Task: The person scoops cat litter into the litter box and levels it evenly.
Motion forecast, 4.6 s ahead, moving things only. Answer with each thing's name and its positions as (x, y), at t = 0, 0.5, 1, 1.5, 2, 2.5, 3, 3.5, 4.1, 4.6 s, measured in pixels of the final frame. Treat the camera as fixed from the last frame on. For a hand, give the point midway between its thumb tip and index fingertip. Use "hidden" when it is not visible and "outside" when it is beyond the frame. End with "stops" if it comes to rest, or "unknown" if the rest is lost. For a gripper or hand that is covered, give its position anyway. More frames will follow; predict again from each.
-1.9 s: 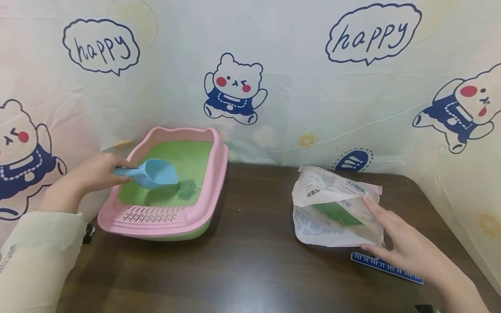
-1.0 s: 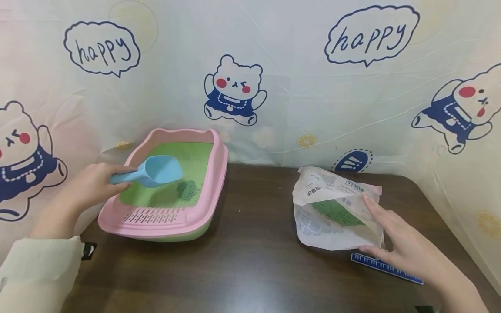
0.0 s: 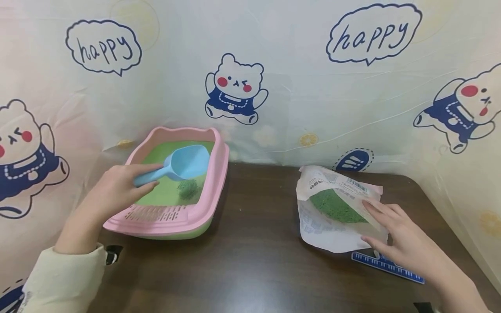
blue plastic litter scoop: (181, 165) (176, 159) (211, 166) (241, 179) (263, 192) (282, 208) (289, 210) (296, 205) (304, 203) (308, 201)
white bag of green cat litter: (340, 210) (342, 209) (342, 209) (338, 208) (334, 203) (332, 202) stops
left hand: (152, 176) (145, 175) (178, 182) (206, 193) (227, 203) (247, 214) (259, 215) (267, 209) (279, 208) (282, 207)
right hand: (354, 223) (355, 218) (356, 218) (352, 215) (342, 211) (341, 210) (341, 211) stops

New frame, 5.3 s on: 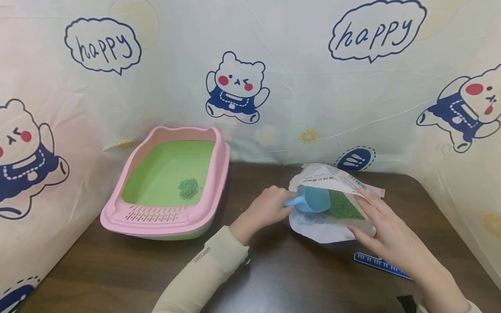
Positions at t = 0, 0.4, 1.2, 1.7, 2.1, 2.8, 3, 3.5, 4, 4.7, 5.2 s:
blue plastic litter scoop: (311, 200) (314, 199) (320, 198) (322, 198) (318, 199) (314, 200) (312, 201) (308, 204) (303, 207) (288, 209) (277, 210)
left hand: (290, 202) (293, 202) (301, 202) (306, 197) (302, 198) (291, 201) (287, 202) (278, 206) (270, 210) (256, 213) (246, 214)

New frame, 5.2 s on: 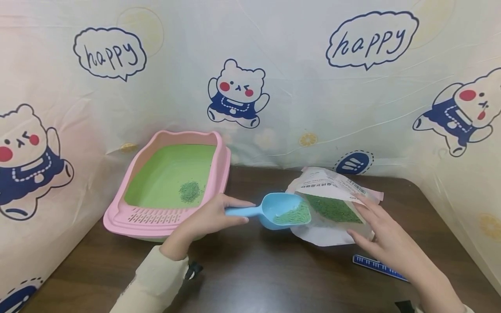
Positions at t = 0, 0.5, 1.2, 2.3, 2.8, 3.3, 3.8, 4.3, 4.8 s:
blue plastic litter scoop: (276, 211) (261, 207) (245, 198) (212, 184) (194, 181) (181, 179) (175, 178) (173, 179) (169, 182)
left hand: (246, 215) (228, 213) (210, 207) (177, 197) (158, 196) (146, 196) (142, 195) (141, 196) (137, 198)

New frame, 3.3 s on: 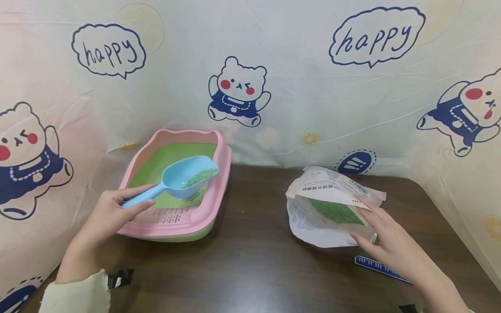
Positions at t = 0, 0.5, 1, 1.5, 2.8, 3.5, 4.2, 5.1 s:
blue plastic litter scoop: (181, 178) (175, 177) (173, 179) (169, 181) (162, 188) (159, 189) (157, 189) (155, 184)
left hand: (145, 195) (142, 194) (141, 195) (137, 198) (133, 200) (130, 198) (129, 194) (128, 189)

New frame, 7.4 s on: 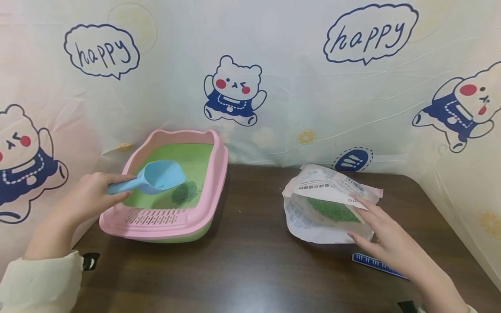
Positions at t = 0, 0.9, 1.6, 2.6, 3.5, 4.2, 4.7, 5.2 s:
blue plastic litter scoop: (154, 178) (177, 166) (192, 166) (249, 196) (284, 214) (296, 216) (304, 214) (309, 211)
left hand: (126, 188) (147, 180) (158, 186) (215, 208) (255, 220) (268, 222) (276, 222) (283, 218)
right hand: (340, 222) (339, 213) (340, 211) stops

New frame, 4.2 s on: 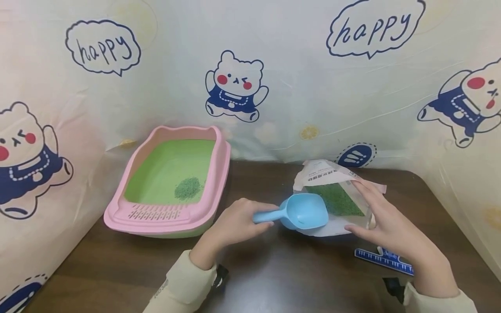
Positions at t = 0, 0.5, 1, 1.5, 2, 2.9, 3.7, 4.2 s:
blue plastic litter scoop: (298, 212) (306, 210) (311, 208) (314, 205) (317, 203) (324, 198) stops
left hand: (270, 219) (278, 218) (285, 214) (291, 209) (295, 207) (308, 203) stops

